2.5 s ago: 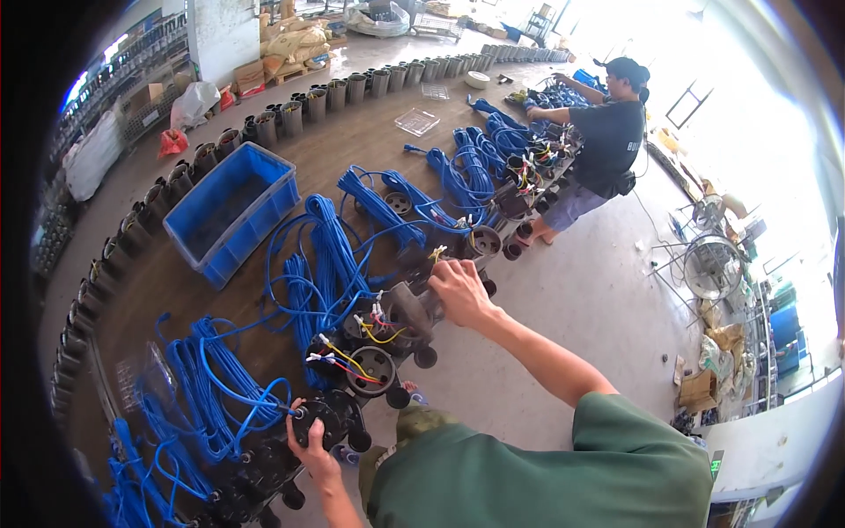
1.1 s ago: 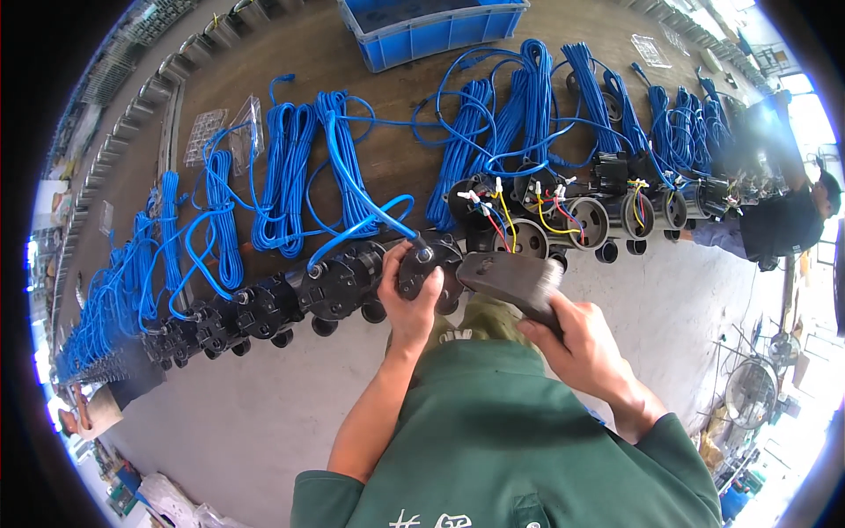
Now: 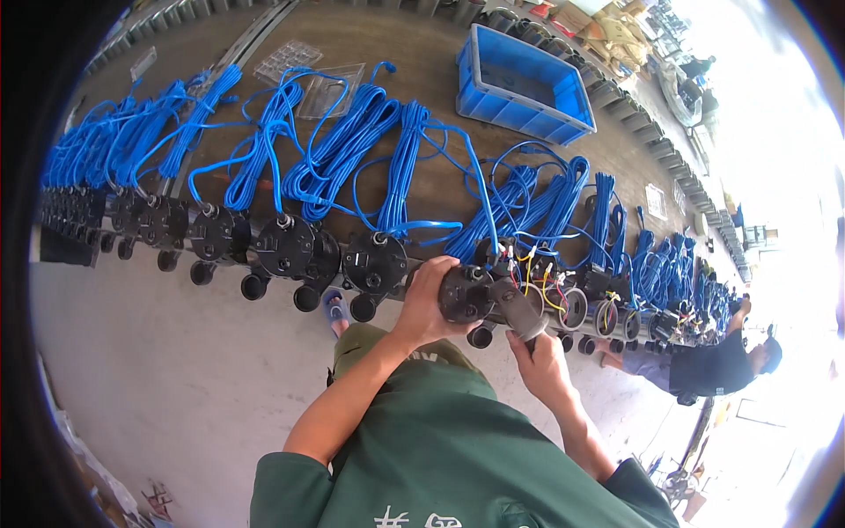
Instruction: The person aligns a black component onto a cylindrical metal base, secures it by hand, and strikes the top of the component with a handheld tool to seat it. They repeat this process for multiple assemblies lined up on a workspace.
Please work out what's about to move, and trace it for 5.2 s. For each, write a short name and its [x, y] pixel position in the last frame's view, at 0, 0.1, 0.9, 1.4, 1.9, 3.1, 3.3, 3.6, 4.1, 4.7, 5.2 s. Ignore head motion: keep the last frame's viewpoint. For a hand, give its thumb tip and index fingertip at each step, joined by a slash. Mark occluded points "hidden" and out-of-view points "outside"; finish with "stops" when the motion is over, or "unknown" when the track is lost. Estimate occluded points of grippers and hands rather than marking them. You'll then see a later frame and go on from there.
steel hammer: [520, 314] [510, 305] [518, 339] [489, 369] [452, 349] [477, 376] [496, 372] [482, 369] [486, 330] [560, 355] [593, 318]
black-capped pump assembly with blue cord: [466, 296] [461, 296] [419, 301] [407, 297] [406, 300] [410, 296] [410, 293] [405, 297] [412, 297] [408, 297] [439, 275]
black pump cap with blue cord: [508, 261] [508, 261] [508, 261] [508, 261] [508, 261] [508, 261] [508, 261] [508, 261] [508, 261] [508, 261] [471, 248]
left hand: [474, 319]/[457, 262] [469, 319]/[453, 261] [434, 335]/[423, 327] [423, 318]/[419, 317] [383, 310]/[406, 299] [425, 333]/[417, 314] [426, 336]/[416, 317] [414, 340]/[405, 319] [426, 329]/[422, 305] [412, 352]/[398, 343] [496, 239]/[470, 231]
right hand: [521, 341]/[524, 337] [510, 344]/[514, 342] [509, 367]/[520, 374] [475, 388]/[487, 387] [465, 370]/[477, 363] [481, 376]/[492, 377] [489, 377]/[501, 382] [482, 378]/[494, 383] [486, 353]/[486, 360] [546, 364]/[544, 377] [604, 337]/[618, 324]

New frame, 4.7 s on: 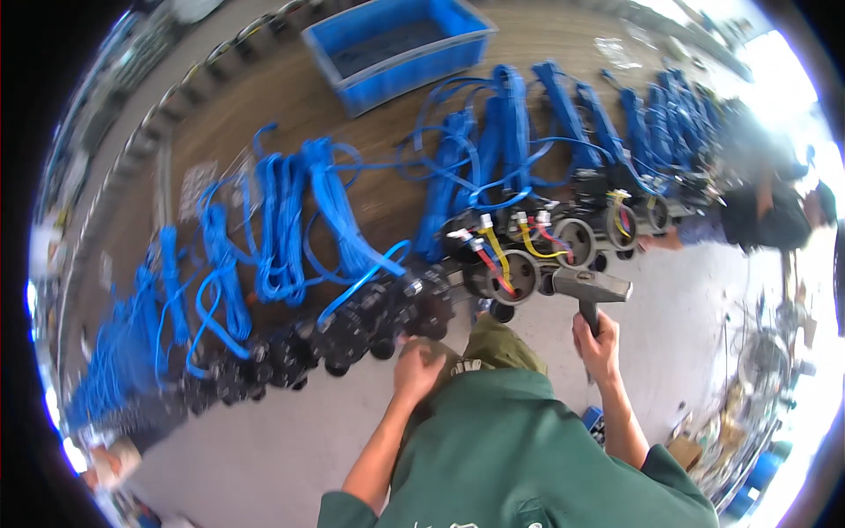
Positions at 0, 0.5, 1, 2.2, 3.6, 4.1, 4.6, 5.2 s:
steel hammer: [589, 293] [616, 225] [631, 217] stops
black pump cap with blue cord: [461, 239] [434, 242] [417, 234] [536, 212] [519, 236] [522, 232] [517, 257] [496, 268]
cylindrical metal pump base: [510, 277] [510, 277] [510, 277] [511, 283] [479, 292] [477, 290] [486, 290] [492, 296]
left hand: [448, 357]/[434, 354] [452, 220]/[423, 229] [428, 225]/[431, 205] [490, 258]/[510, 274] [518, 281]/[472, 253] [526, 275]/[478, 241] [518, 294]/[470, 257] [495, 302]/[464, 265]
right hand: [574, 314]/[579, 327] [633, 243]/[641, 221] [593, 224]/[595, 203] [525, 191]/[511, 194] [516, 207]/[510, 210] [522, 201]/[516, 206] [518, 235]/[507, 235] [500, 258]/[493, 254]

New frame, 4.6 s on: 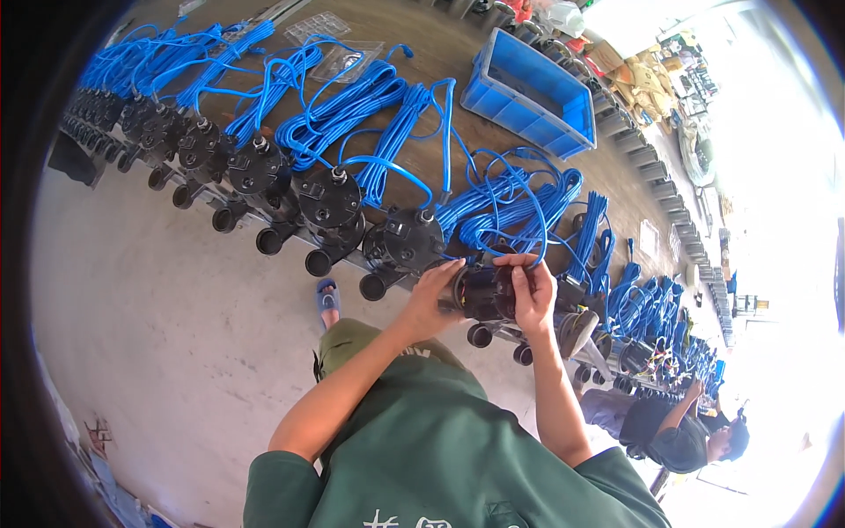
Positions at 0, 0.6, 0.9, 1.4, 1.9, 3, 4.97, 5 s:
steel hammer: [581, 337] [581, 337] [581, 337] [581, 337] [571, 342] [466, 345] [456, 377] [463, 377]
black pump cap with blue cord: [487, 293] [472, 287] [469, 289] [468, 287] [475, 291] stops
cylindrical metal pump base: [448, 293] [441, 304] [439, 311] [439, 313] [462, 311] [470, 311] [481, 311] [480, 311]
left hand: [466, 318]/[461, 259] [447, 308]/[446, 264] [467, 316]/[460, 262] [460, 312]/[455, 267] [487, 293]/[473, 254] [482, 289]/[478, 261] [470, 299]/[464, 242] [469, 297]/[463, 244]
right hand: [517, 267]/[510, 261] [492, 270]/[490, 263] [487, 270]/[489, 262] [490, 277]/[500, 258] [583, 365]/[594, 347] [461, 362]/[453, 381] [456, 387]/[467, 389] [466, 393]/[476, 396]

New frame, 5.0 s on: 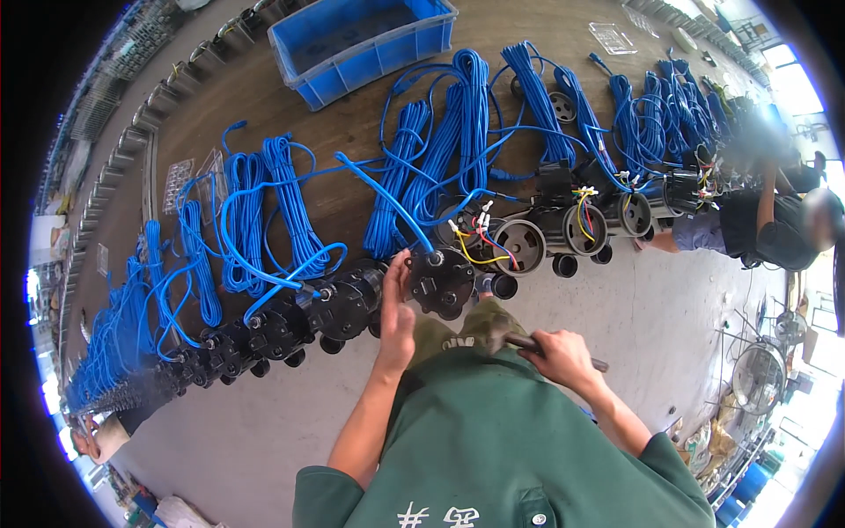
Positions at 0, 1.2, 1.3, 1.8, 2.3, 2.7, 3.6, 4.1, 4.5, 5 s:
steel hammer: [510, 339] [542, 278] [565, 288] [451, 302] [509, 267] [434, 309] [536, 283] [513, 286] [565, 275] [561, 299]
left hand: [430, 306]/[398, 250] [473, 303]/[422, 247] [471, 299]/[426, 250] [474, 296]/[430, 245] [475, 292]/[429, 243] [479, 304]/[428, 244] [474, 305]/[462, 304] [467, 299]/[458, 299] [476, 302]/[457, 293] [475, 300]/[451, 289]
right hand: [520, 353]/[534, 346] [543, 321]/[548, 329] [541, 327]/[542, 321] [478, 322]/[485, 308] [528, 292]/[546, 298] [466, 329]/[487, 319] [539, 314]/[551, 333] [522, 310]/[533, 333] [554, 306]/[561, 328] [547, 332]/[558, 345]

